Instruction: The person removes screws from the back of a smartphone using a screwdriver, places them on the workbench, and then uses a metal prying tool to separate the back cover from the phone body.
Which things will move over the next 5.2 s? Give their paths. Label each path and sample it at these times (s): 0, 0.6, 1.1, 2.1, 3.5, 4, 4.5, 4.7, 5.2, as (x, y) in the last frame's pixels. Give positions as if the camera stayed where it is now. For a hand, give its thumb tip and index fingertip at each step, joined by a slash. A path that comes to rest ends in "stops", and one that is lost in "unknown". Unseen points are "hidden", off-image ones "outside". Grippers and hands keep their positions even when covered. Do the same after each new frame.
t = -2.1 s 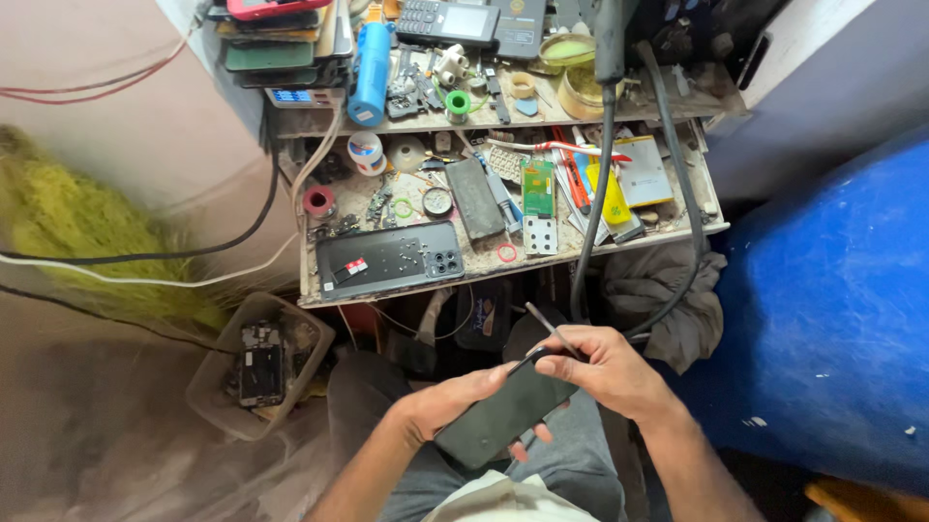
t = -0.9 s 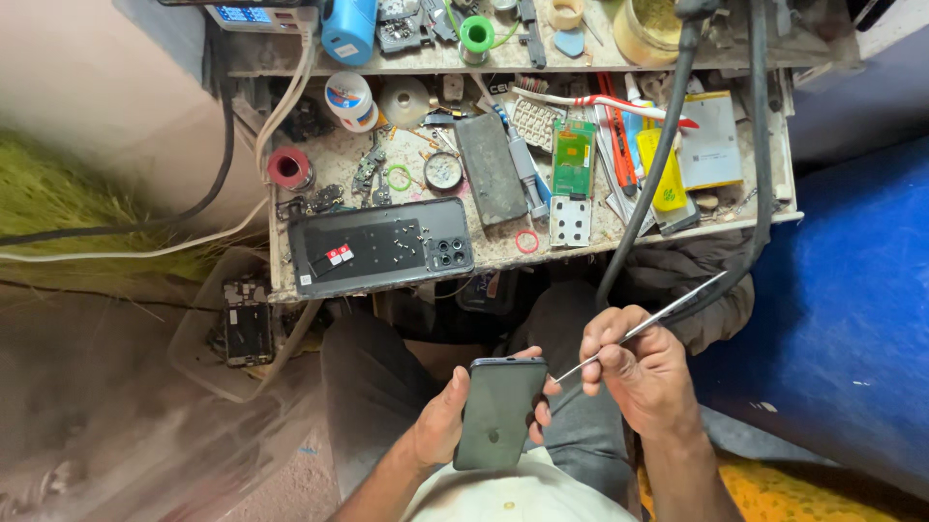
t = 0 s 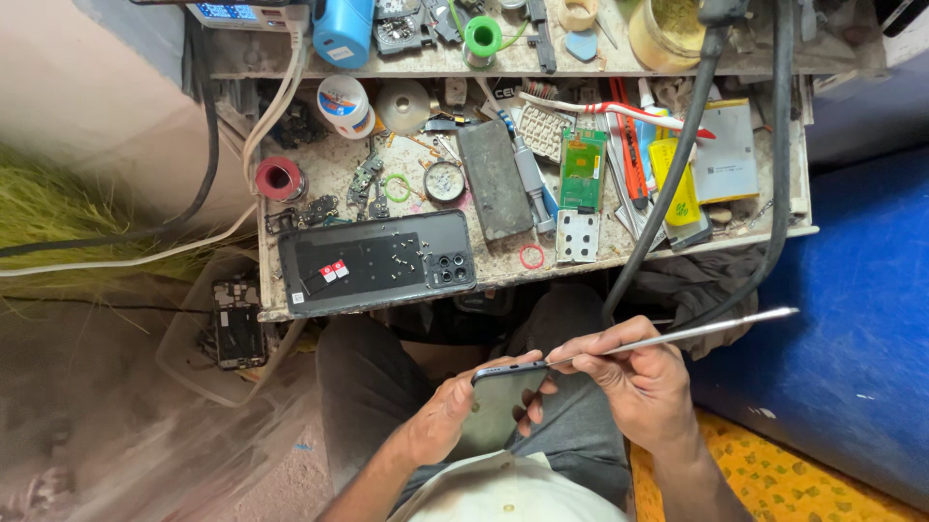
black smartphone body: (496, 409) (491, 421) (489, 424) (493, 421) (532, 448) (543, 448) (546, 426) (527, 414) (515, 418)
metal prying tool: (672, 336) (665, 374) (648, 373) (586, 387) (649, 355) (642, 356) (656, 353) (667, 359) (663, 380)
left hand: (459, 384)/(536, 355) (460, 395)/(533, 367) (458, 386)/(527, 370) (457, 367)/(536, 406) (559, 454)/(584, 465) (566, 454)/(594, 464) (509, 447)/(538, 417) (500, 411)/(514, 393) (486, 399)/(485, 382)
right hand: (586, 362)/(596, 349) (567, 377)/(583, 368) (553, 375)/(572, 367) (542, 385)/(554, 369) (582, 394)/(596, 378) (590, 389)/(594, 379) (595, 381)/(607, 376) (598, 382)/(611, 377) (587, 392)/(604, 387)

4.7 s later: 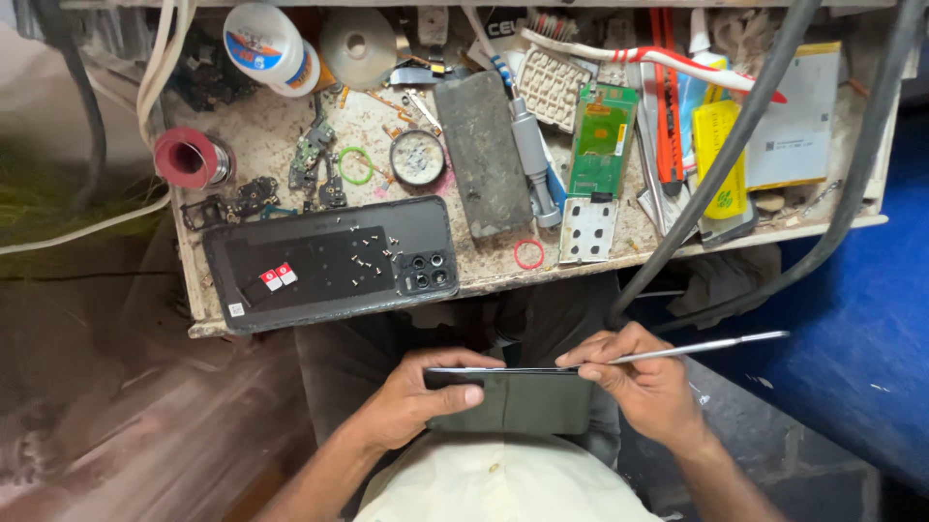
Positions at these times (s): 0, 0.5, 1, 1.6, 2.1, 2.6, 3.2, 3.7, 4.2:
black smartphone body: (508, 400) (495, 403) (494, 421) (478, 436) (478, 443) (486, 452) (486, 427) (482, 392) (480, 434)
metal prying tool: (671, 352) (664, 380) (635, 420) (621, 473) (589, 458) (568, 471) (674, 417) (632, 390) (609, 422)
left hand: (478, 399)/(496, 373) (465, 383)/(465, 360) (472, 398)/(473, 363) (459, 409)/(465, 366) (458, 418)/(468, 376) (460, 426)/(474, 377) (443, 398)/(451, 349) (399, 414)/(467, 372) (429, 377)/(515, 388)
right hand: (590, 369)/(605, 365) (576, 384)/(597, 379) (525, 412)/(554, 399) (500, 439)/(534, 433) (477, 439)/(505, 429) (464, 443)/(481, 437) (566, 381)/(579, 373) (544, 371)/(547, 338) (533, 408)/(526, 383)

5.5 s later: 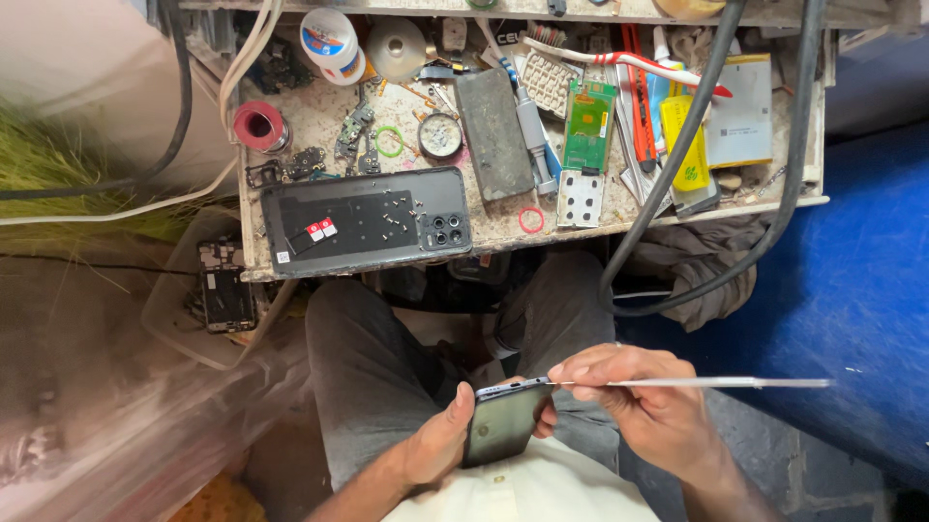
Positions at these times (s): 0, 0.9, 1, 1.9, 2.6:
black smartphone body: (504, 421) (490, 414) (483, 411) (474, 396) (403, 404)
metal prying tool: (690, 383) (642, 385) (611, 380) (564, 390) (627, 141)
left hand: (458, 383)/(545, 400) (437, 376)/(524, 388) (433, 370)/(517, 382) (487, 379)/(491, 372) (379, 374)/(428, 304)
right hand: (580, 391)/(581, 378) (549, 385)/(547, 382) (537, 385)/(535, 386) (524, 419)/(529, 422) (608, 159)/(641, 182)

